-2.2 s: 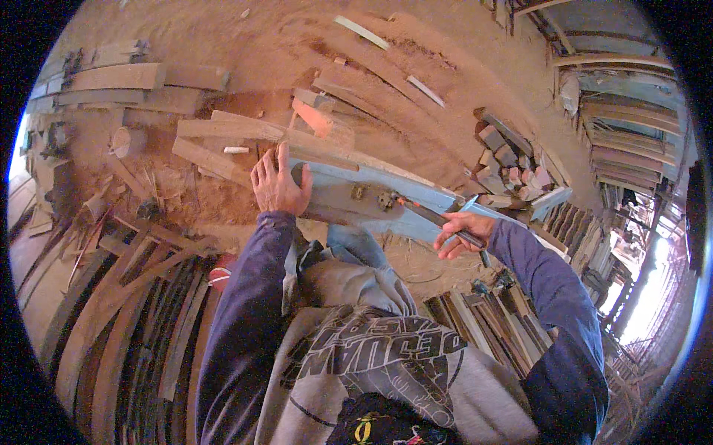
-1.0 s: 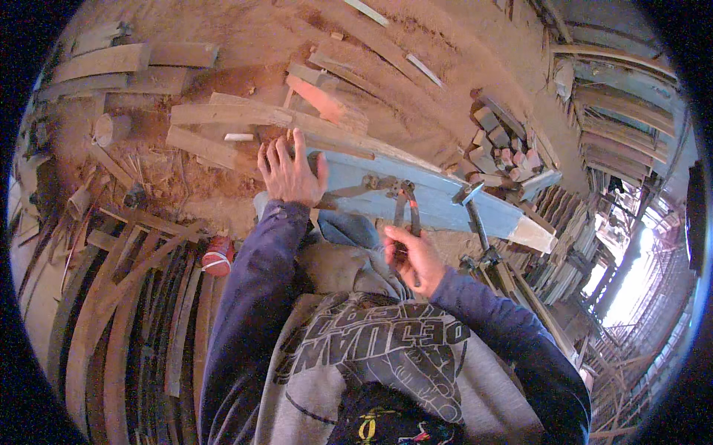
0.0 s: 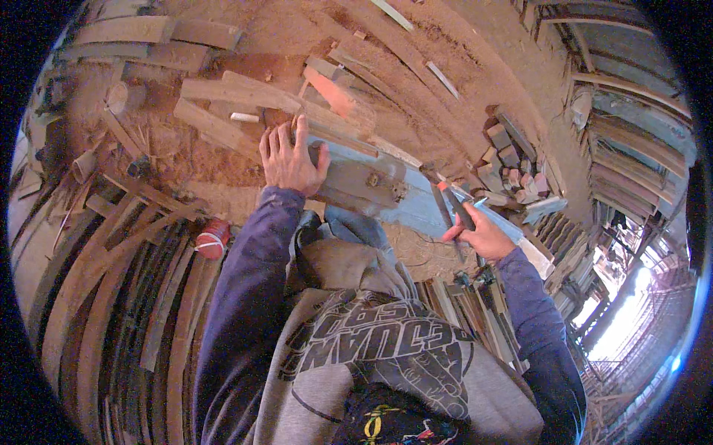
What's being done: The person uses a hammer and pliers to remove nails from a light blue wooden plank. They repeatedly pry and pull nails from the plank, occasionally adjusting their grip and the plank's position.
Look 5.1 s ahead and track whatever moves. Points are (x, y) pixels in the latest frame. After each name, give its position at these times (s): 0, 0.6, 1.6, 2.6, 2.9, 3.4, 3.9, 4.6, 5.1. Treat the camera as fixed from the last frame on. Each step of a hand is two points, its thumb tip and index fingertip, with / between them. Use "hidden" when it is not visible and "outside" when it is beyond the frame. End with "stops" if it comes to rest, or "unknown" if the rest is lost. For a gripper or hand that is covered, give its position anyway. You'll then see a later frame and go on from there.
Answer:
black pliers with orange bands: (451, 207) (448, 185) (452, 180) (432, 211) (421, 211) (425, 206) (426, 209) (429, 222) (421, 221)
left hand: (322, 144)/(300, 115) (338, 138)/(317, 109) (351, 129)/(332, 103) (326, 125)/(314, 100) (308, 128)/(294, 104) (312, 127)/(294, 105) (314, 129)/(294, 109) (359, 127)/(340, 106) (354, 123)/(335, 102)
right hand: (457, 233)/(452, 220) (477, 207)/(467, 186) (477, 195)/(465, 177) (442, 233)/(447, 218) (430, 230)/(433, 211) (435, 223)/(440, 211) (439, 221)/(435, 222) (419, 234)/(423, 242) (410, 237)/(413, 239)

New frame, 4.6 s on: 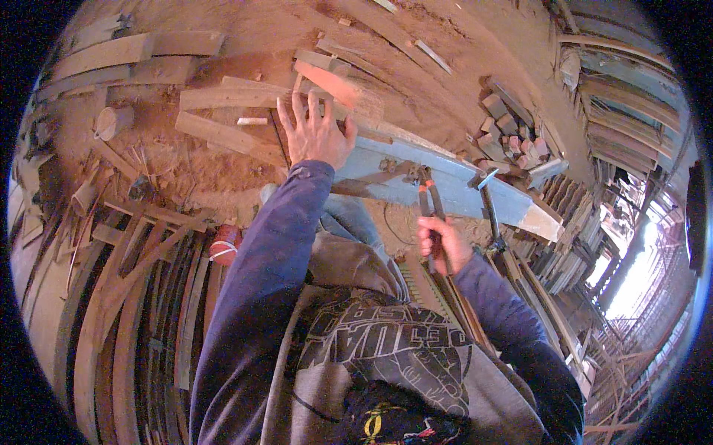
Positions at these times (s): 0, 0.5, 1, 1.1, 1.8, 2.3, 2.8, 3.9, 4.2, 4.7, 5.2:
black pliers with orange bands: (431, 207) (423, 206) (428, 205) (427, 204) (422, 210) (417, 208) (422, 208) (404, 222) (404, 226) (394, 219) (418, 213)
left hand: (348, 119)/(326, 100) (343, 116)/(321, 97) (332, 115)/(310, 99) (328, 115)/(307, 99) (381, 162)/(386, 154) (364, 151)/(366, 145) (338, 156)/(336, 146) (385, 167)/(381, 164) (383, 168)/(381, 165) (373, 138)/(371, 128) (317, 117)/(312, 103)
right hand: (422, 220)/(427, 228) (414, 223)/(417, 224) (431, 225)/(439, 217) (432, 227)/(440, 217) (415, 236)/(424, 233) (410, 233)/(417, 231) (417, 235)/(424, 230) (400, 250)/(405, 245) (400, 252)/(399, 245) (397, 246)/(397, 235) (428, 228)/(422, 221)

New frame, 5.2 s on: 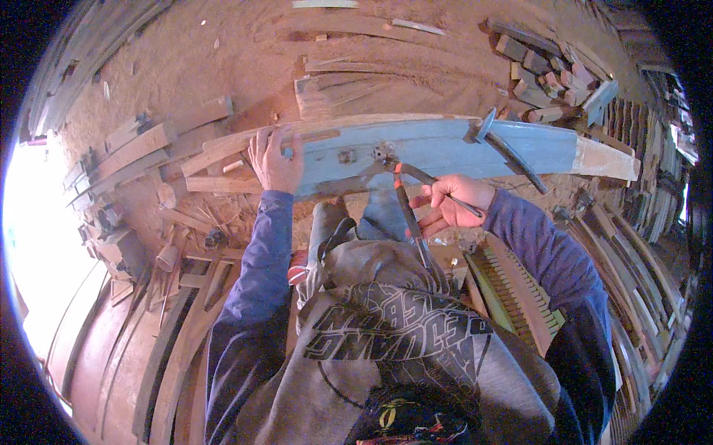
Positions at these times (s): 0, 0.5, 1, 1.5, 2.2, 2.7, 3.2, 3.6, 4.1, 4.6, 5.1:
black pliers with orange bands: (416, 191) (419, 189) (427, 193) (430, 194) (431, 186) (418, 200) (437, 186) (421, 198) (405, 210) (399, 204) (424, 196)
left hand: (295, 138)/(286, 128) (302, 138)/(282, 121) (311, 129)/(290, 120) (312, 125)/(294, 115) (314, 131)/(298, 122) (314, 132)/(298, 122) (314, 131)/(299, 122) (315, 132)/(299, 121) (312, 133)/(298, 119) (307, 128)/(295, 115) (306, 130)/(293, 114)
right hand: (432, 205)/(423, 198) (435, 200)/(426, 196) (431, 222)/(431, 213) (439, 206)/(432, 209) (432, 185)/(430, 204) (411, 220)/(414, 227) (443, 187)/(439, 201) (410, 211)/(410, 219) (389, 233)/(390, 230) (388, 227)/(391, 220) (427, 210)/(413, 197)

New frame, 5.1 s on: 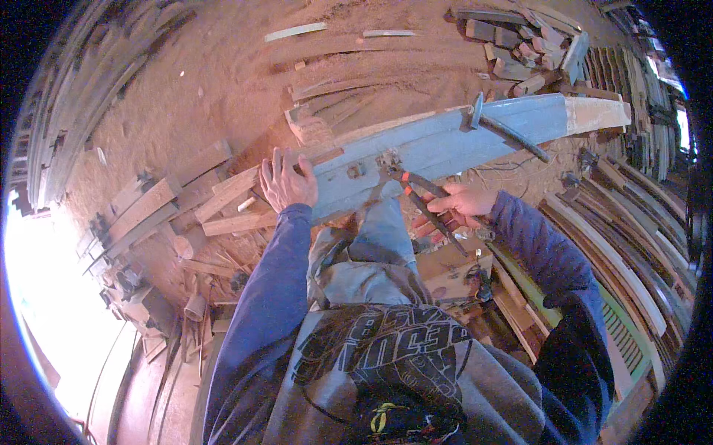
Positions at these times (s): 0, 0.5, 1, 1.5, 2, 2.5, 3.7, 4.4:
black pliers with orange bands: (424, 196) (431, 188) (427, 201) (425, 207) (403, 216) (357, 202) (410, 197) (410, 201)
left hand: (300, 159)/(285, 147) (303, 160)/(289, 153) (305, 160)/(289, 152) (336, 169)/(329, 153) (334, 179)/(333, 168) (319, 189)/(315, 177) (323, 176)/(316, 169) (401, 192)/(414, 188)
right hand: (430, 208)/(415, 199) (442, 191)/(422, 199) (432, 219)/(428, 219) (425, 224)/(424, 223) (405, 236)/(403, 227) (367, 223)/(354, 209) (433, 223)/(404, 202) (447, 204)/(409, 203)

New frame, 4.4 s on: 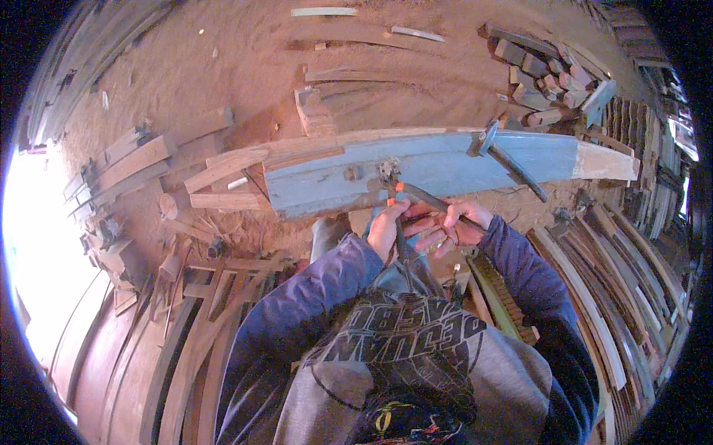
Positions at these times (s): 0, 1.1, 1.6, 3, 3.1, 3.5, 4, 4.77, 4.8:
black pliers with orange bands: (411, 210) (416, 227) (416, 230) (389, 221) (384, 221) (387, 223) (385, 224) (413, 225) (413, 226)
left hand: (404, 199)/(417, 197) (400, 189)/(411, 202) (402, 190)/(411, 204) (333, 135)/(308, 116) (333, 134)/(307, 116) (333, 136)/(310, 118) (333, 139)/(311, 120) (325, 137)/(308, 115) (324, 136)/(309, 114)
right hand: (448, 222)/(410, 212) (433, 234)/(407, 252) (427, 205)/(393, 246) (368, 241)/(369, 248) (365, 240)/(367, 246) (365, 242)/(366, 248) (362, 246)/(363, 248) (387, 247)/(388, 246) (388, 247)/(389, 247)

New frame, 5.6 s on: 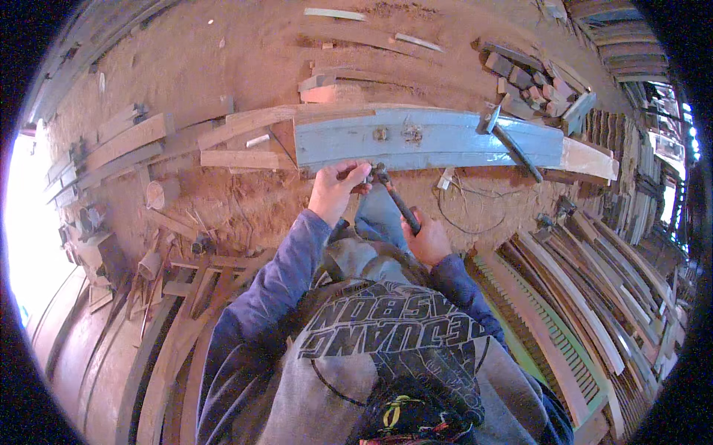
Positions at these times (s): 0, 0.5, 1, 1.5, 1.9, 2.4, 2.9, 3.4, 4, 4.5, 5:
black pliers with orange bands: (401, 204) (453, 182) (441, 199) (435, 206) (446, 202) (415, 201) (413, 199) (406, 193) (410, 178) (437, 164) (455, 154)
small rusty nail: (369, 178) hidden hidden hidden hidden (386, 155) (382, 165) (368, 163) (380, 142) hidden hidden
left hand: (367, 167)/(369, 168) (389, 222)/(391, 204) (410, 248)/(422, 229) (399, 258)/(421, 248) (390, 231)/(399, 212) (386, 160)/(378, 146) (383, 161)/(381, 158) (368, 160)/(362, 158) (373, 143)/(372, 135) (387, 136)/(382, 141) (395, 149)/(397, 144)
right hand: (406, 226)/(408, 219) (435, 208)/(430, 202) (448, 212)/(442, 201) (440, 212)/(439, 205) (436, 217)/(432, 210) (411, 243)/(409, 234) (424, 231)/(416, 212) (425, 223)/(419, 206) (439, 202)/(431, 190) (459, 190)/(450, 181) (467, 183)/(462, 171)

